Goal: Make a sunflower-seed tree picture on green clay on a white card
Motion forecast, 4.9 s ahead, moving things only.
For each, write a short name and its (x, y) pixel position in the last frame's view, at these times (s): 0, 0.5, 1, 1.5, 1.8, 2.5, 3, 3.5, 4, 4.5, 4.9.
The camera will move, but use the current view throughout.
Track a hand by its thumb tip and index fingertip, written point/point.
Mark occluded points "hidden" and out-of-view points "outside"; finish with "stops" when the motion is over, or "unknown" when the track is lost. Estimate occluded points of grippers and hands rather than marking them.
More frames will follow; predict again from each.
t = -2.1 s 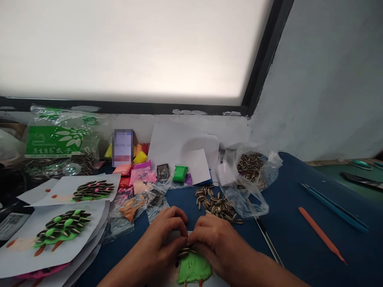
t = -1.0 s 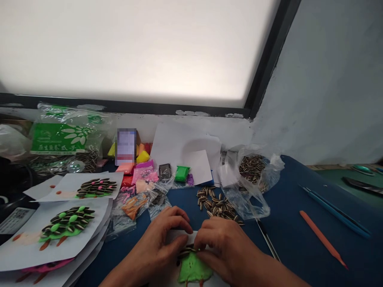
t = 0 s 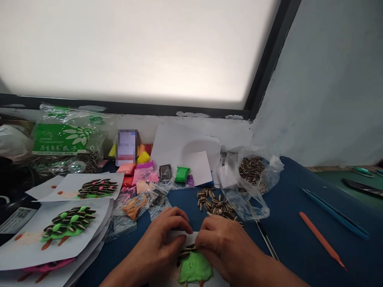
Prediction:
left hand: (183, 237)/(192, 238) (173, 213)/(185, 216) (174, 215)/(187, 214) (183, 212)/(190, 216) (187, 234)/(186, 234) (188, 235)/(184, 237) (183, 232)/(184, 237) (183, 229)/(188, 235) (185, 229)/(191, 236) stops
right hand: (201, 244)/(202, 255) (210, 217)/(203, 222) (201, 204)/(199, 209) (204, 200)/(202, 204) (202, 199)/(200, 204) (198, 201)/(194, 200) (197, 204)/(195, 208) (199, 226)/(193, 229) (201, 249)/(192, 257) (196, 249)/(191, 260) (196, 248)/(193, 259)

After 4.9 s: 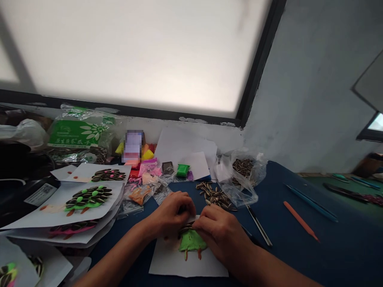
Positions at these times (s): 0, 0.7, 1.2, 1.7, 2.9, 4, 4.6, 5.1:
striped sunflower seed: hidden hidden hidden hidden (206, 195) (204, 199) (189, 229) (188, 233)
right hand: (197, 225)/(194, 234) (198, 226)/(196, 235) (200, 219)/(199, 226) (209, 202)/(205, 201) (212, 195)/(206, 203) (207, 203)/(203, 208) (197, 228)/(193, 238) (199, 232)/(193, 239)

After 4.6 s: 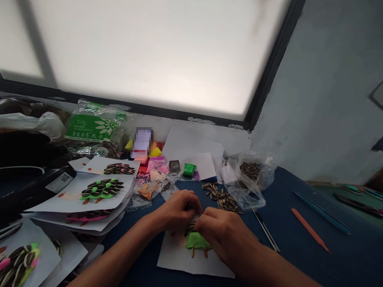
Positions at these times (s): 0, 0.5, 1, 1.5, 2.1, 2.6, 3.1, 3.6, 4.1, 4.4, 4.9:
striped sunflower seed: hidden hidden hidden hidden hidden hidden hidden hidden hidden (210, 194) (205, 188)
left hand: (192, 212)/(199, 218) (192, 213)/(200, 218) (192, 212)/(201, 217) (191, 213)/(200, 217) (194, 206)/(200, 210) (195, 204)/(201, 206) (202, 238)/(205, 212) (200, 235)/(205, 210) (205, 208)/(205, 207) (202, 205)/(204, 206) (197, 203)/(203, 205)
right hand: (203, 228)/(199, 238) (205, 232)/(198, 238) (204, 229)/(198, 237) (203, 231)/(199, 240) (216, 212)/(211, 220) (218, 197)/(214, 200) (216, 198)/(210, 200) (212, 198)/(208, 200) (212, 195)/(210, 200) (215, 198)/(209, 200) (209, 195)/(207, 200)

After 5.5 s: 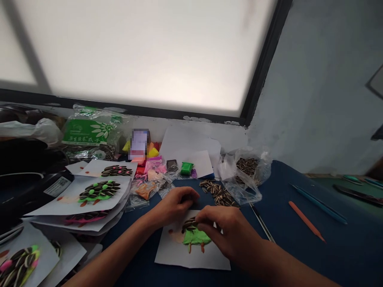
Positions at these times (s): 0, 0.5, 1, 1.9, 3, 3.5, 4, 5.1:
striped sunflower seed: (195, 223) (190, 230) (190, 231) (193, 229) hidden hidden hidden hidden
striped sunflower seed: hidden hidden hidden hidden (212, 191) (206, 190) hidden (193, 230)
left hand: (193, 202)/(200, 202) (191, 202)/(200, 202) (191, 202)/(200, 202) (191, 200)/(199, 202) (194, 211)/(196, 200) (187, 202)/(194, 204) (188, 245)/(200, 215) (174, 238)/(203, 216)
right hand: (200, 223)/(197, 229) (197, 226)/(195, 240) (197, 226)/(195, 238) (207, 211)/(207, 223) (216, 188)/(212, 191) (210, 192)/(211, 196) (212, 197)/(204, 196) (200, 220)/(201, 240)

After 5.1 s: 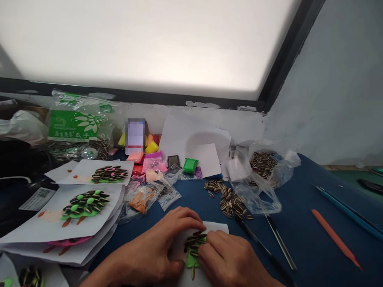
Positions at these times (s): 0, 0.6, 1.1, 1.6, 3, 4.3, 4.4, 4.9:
striped sunflower seed: hidden hidden hidden hidden (197, 269) (194, 260) stops
left hand: (174, 263)/(208, 234) (175, 265)/(210, 235) (175, 264)/(209, 235) (193, 252)/(208, 231) (183, 237)/(202, 228) (179, 239)/(203, 230) (180, 239)/(203, 230) (173, 233)/(198, 218)
right hand: (205, 245)/(206, 263) (204, 244)/(205, 262) (205, 245)/(205, 261) (203, 242)/(205, 259) (203, 257)/(202, 268) (203, 255)/(204, 268) (203, 254)/(204, 268) (222, 219)/(218, 230)

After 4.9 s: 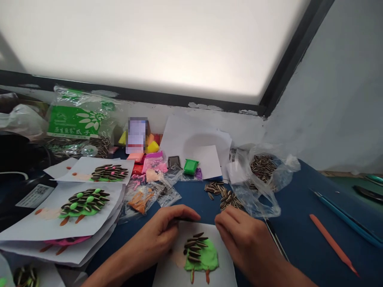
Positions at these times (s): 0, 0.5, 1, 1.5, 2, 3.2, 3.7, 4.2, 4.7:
striped sunflower seed: hidden hidden (209, 198) (202, 248) (199, 256) (195, 250) (195, 250) hidden hidden
striped sunflower seed: hidden hidden hidden hidden hidden (208, 192) (203, 219) (195, 270) (191, 268)
left hand: (173, 234)/(198, 220) (175, 209)/(190, 209) (180, 201)/(192, 203) stops
right hand: (222, 221)/(218, 233) (212, 198)/(210, 200) (218, 202)/(208, 204) (208, 258)/(199, 264) (204, 264)/(198, 278) (216, 196)/(208, 196) (209, 192)/(208, 197) (200, 268)/(193, 276) (200, 266)/(192, 274)

